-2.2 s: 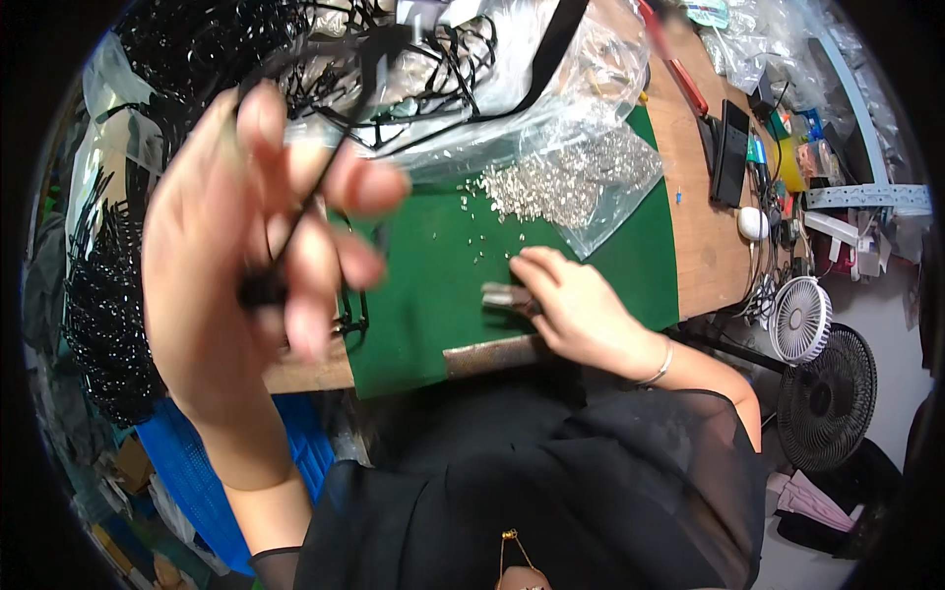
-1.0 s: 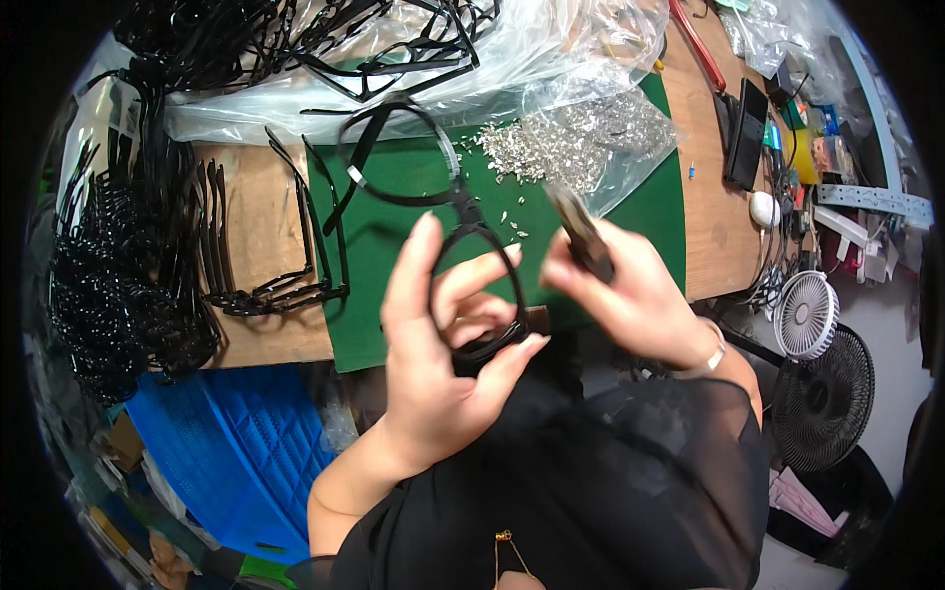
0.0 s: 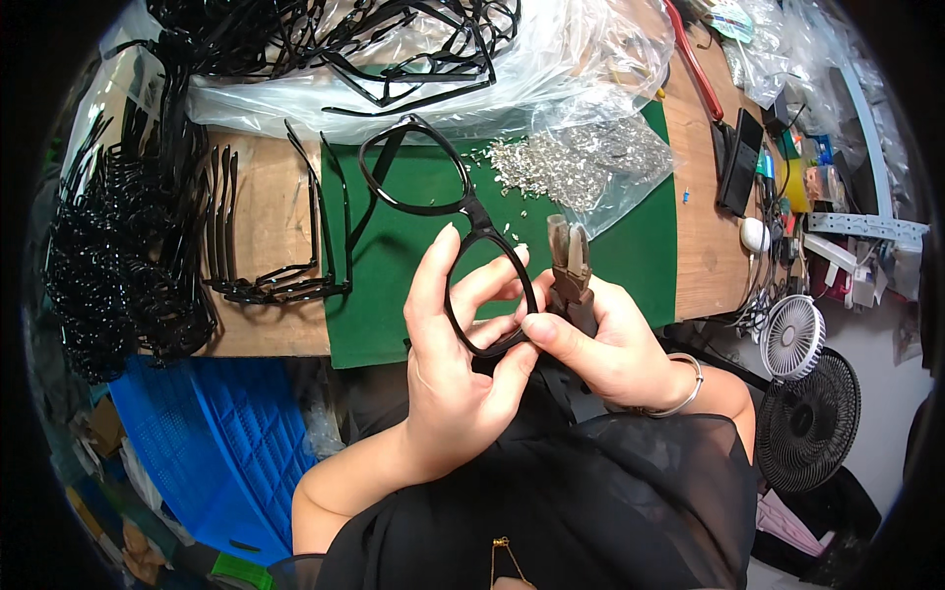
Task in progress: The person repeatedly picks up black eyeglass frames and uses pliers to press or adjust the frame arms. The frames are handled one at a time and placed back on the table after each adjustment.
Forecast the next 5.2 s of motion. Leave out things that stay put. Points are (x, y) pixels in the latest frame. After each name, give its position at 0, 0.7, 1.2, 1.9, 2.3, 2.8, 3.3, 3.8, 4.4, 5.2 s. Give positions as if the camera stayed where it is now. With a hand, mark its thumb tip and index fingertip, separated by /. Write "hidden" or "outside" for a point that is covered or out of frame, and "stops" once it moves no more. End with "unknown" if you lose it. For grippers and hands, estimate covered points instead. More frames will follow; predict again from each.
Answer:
metal pliers: (573, 277) (533, 353) (526, 292) (513, 246) (571, 295) (565, 270) (583, 301) (518, 380) (517, 318) (538, 301)
black eyeglass frame: (470, 214) (483, 230) (497, 202) (477, 335) (495, 329) (493, 327) (469, 356) (473, 404) (326, 282) hidden
left hand: (532, 337)/(444, 229) (520, 364)/(429, 229) (515, 334)/(442, 203) (468, 450)/(462, 371) (513, 387)/(495, 325) (524, 384)/(494, 319) (503, 421)/(480, 344) (482, 436)/(485, 396) (372, 314)/(373, 289) outside
right hand: (534, 324)/(510, 287) (539, 386)/(553, 357) (531, 310)/(536, 251) (528, 260)/(534, 250) (518, 323)/(525, 316) (511, 309)/(514, 295) (524, 350)/(524, 321) (525, 385)/(523, 355) (504, 345)/(519, 320) (552, 314)/(546, 270)

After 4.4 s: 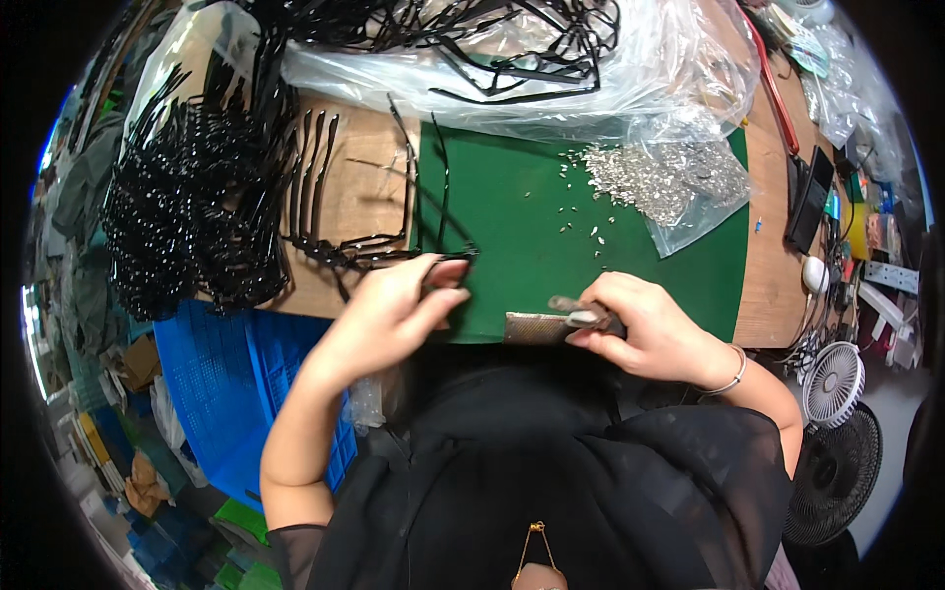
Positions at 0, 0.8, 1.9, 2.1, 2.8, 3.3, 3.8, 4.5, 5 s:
metal pliers: (594, 316) (613, 303) (664, 290) (646, 296) (600, 361) (610, 286) (604, 266) (653, 284) (649, 286)
black eyeglass frame: hidden hidden (577, 227) (590, 226) (577, 246) (535, 283) (536, 350) (584, 335) (584, 339)
left hand: (456, 292)/(459, 269) outside (604, 349)/(565, 234) (610, 355)/(562, 224) (591, 378)/(540, 234) (547, 437)/(482, 266) (540, 408)/(544, 399) (593, 390)/(584, 326) (597, 398)/(584, 330)
right hand: (578, 340)/(595, 318) (623, 318)/(624, 274) (618, 327)/(621, 316) (616, 344)/(602, 330) (609, 387)/(622, 365) (614, 306)/(620, 292) (604, 289)/(612, 276) (604, 312)/(602, 302) (604, 320)/(606, 317)

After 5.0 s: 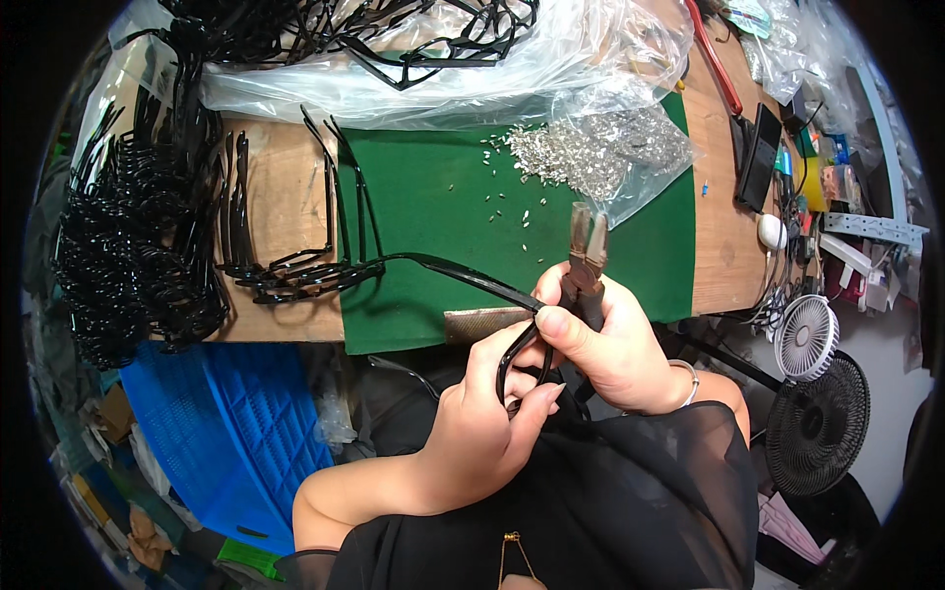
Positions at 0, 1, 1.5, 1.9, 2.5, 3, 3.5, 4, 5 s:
metal pliers: (586, 268) (534, 380) (534, 349) (551, 296) (549, 271) (543, 251) (546, 269) (539, 276) (555, 297)
black eyeglass frame: (524, 333) (483, 404) (470, 375) (358, 292) hidden hidden hidden hidden hidden
stack of black eyeglass frames: (281, 258) (281, 258) (281, 258) (263, 257) (251, 302) (190, 295) hidden hidden hidden
black eyeglass frame: hidden hidden hidden hidden hidden hidden hidden (441, 24) (484, 4)
left hand: (549, 392)/(524, 324) (498, 440)/(500, 398) (482, 406)/(487, 362) (354, 326)/(342, 252) (287, 350)/(292, 314) (189, 345)/(157, 306) (525, 47)/(497, 26) (454, 75)/(437, 61) (513, 22)/(476, 24)
right hand: (540, 311)/(543, 308) (540, 389)/(545, 365) (533, 362)/(539, 333) (535, 328)/(546, 301) (534, 295)/(539, 277) (527, 279)/(538, 263) (521, 300)/(531, 280) (534, 298)/(540, 273) (553, 315)/(559, 295)

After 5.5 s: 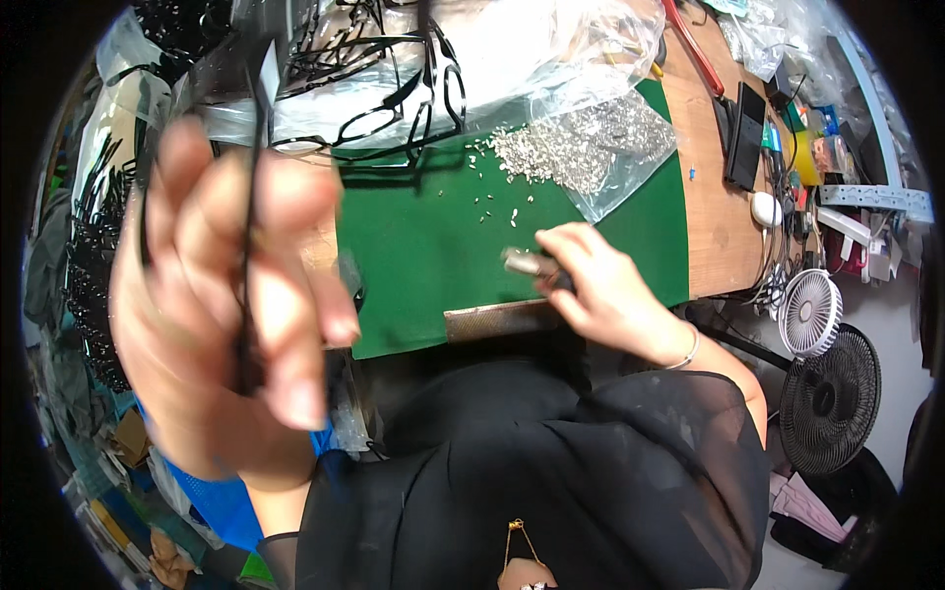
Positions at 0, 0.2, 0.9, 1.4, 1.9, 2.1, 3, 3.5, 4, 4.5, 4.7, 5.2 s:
metal pliers: (542, 267) (518, 231) (551, 192) (576, 164) (548, 254) (522, 274) (515, 346) (520, 313) (519, 241) (525, 235) (525, 237) (516, 244)
black eyeglass frame: (258, 162) (370, 237) (415, 315) (411, 272) (381, 278) (339, 266) (434, 247) (430, 243) (428, 311) (437, 328) (448, 325) (447, 326)
left hand: (220, 300)/(172, 162) (427, 348)/(324, 258) (518, 298)/(387, 211) (504, 263)/(381, 204) (515, 300)/(421, 221) (490, 318)/(399, 233) (493, 366)/(397, 245) (481, 353)/(405, 242) (472, 404)/(411, 298) (469, 364)/(455, 323) (478, 366)/(464, 315) (483, 366)/(466, 315)
right hand: (540, 282)/(537, 248) (534, 249)/(534, 236) (529, 208)/(529, 191) (533, 191)/(540, 180) (516, 275)/(519, 260) (486, 313)/(476, 271) (525, 372)/(533, 343) (522, 342)/(533, 321) (534, 253)/(535, 242) stops

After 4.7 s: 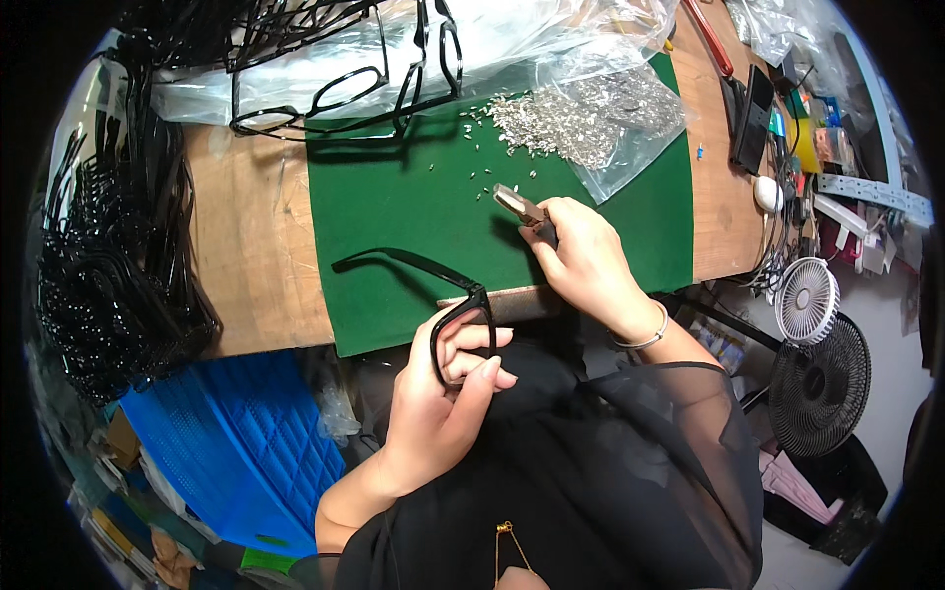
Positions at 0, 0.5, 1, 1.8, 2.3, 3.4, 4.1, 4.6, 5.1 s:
metal pliers: (533, 217) (523, 224) (576, 275) (557, 259) (528, 354) (509, 345) (462, 232) (480, 178) (521, 192)
black eyeglass frame: (462, 324) (462, 327) (491, 317) (489, 344) (459, 393) (466, 380) (302, 313) stops
black eyeglass frame: (415, 68) (415, 68) (415, 68) (415, 68) (415, 68) hidden (415, 30) outside (413, 197)
left hand: (488, 363)/(472, 306) (492, 363)/(473, 306) (527, 356)/(492, 301) (525, 389)/(503, 323) (496, 435)/(490, 374) (468, 392)/(482, 368) (449, 73)/(407, 63) unknown
right hand: (539, 240)/(543, 222) (543, 240)/(544, 226) (515, 293)/(525, 288) (512, 310)/(517, 306) (533, 375)/(528, 346) (522, 344)/(509, 317) (511, 237)/(496, 200) (502, 196)/(508, 181) (521, 227)/(531, 210)

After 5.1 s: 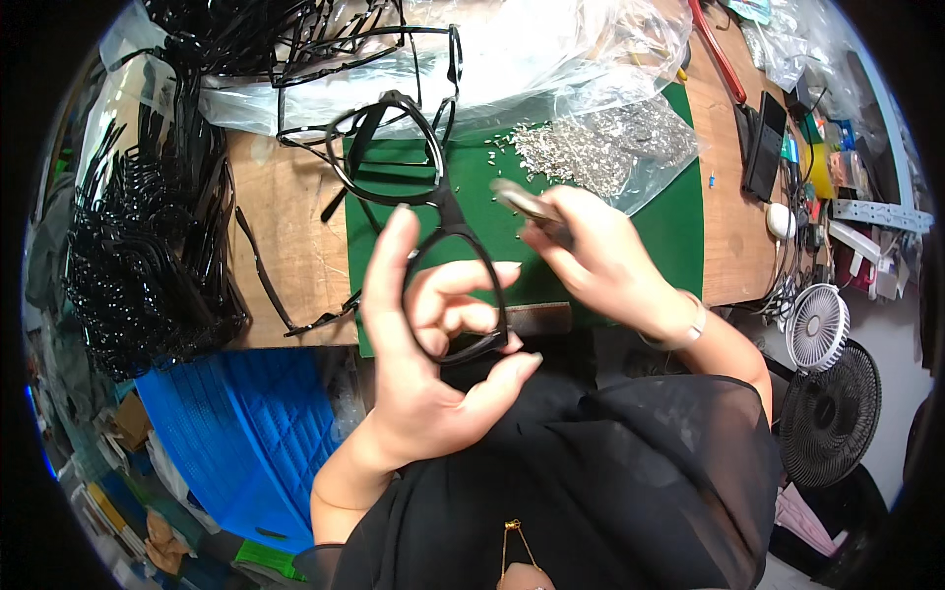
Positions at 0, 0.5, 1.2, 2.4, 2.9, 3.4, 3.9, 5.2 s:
metal pliers: (540, 214) (588, 258) (584, 275) (560, 286) (511, 230) (623, 282) (609, 267) (562, 370)
black eyeglass frame: (443, 211) (483, 208) (492, 209) (500, 222) (470, 313) (546, 317) (538, 326) (517, 392)
left hand: (523, 350)/(384, 209) (537, 325)/(450, 219) (547, 344)/(459, 210) (521, 371)/(453, 217) (500, 407)/(418, 264) (566, 367)/(538, 296) (558, 388)/(543, 307) (522, 422)/(527, 387)
right hand: (539, 246)/(549, 231) (543, 307)/(546, 300) (545, 330)/(543, 326) (558, 308)/(566, 292) (530, 243)/(537, 228) (566, 298)/(571, 290) (559, 304)/(566, 292) (563, 368)/(574, 354)

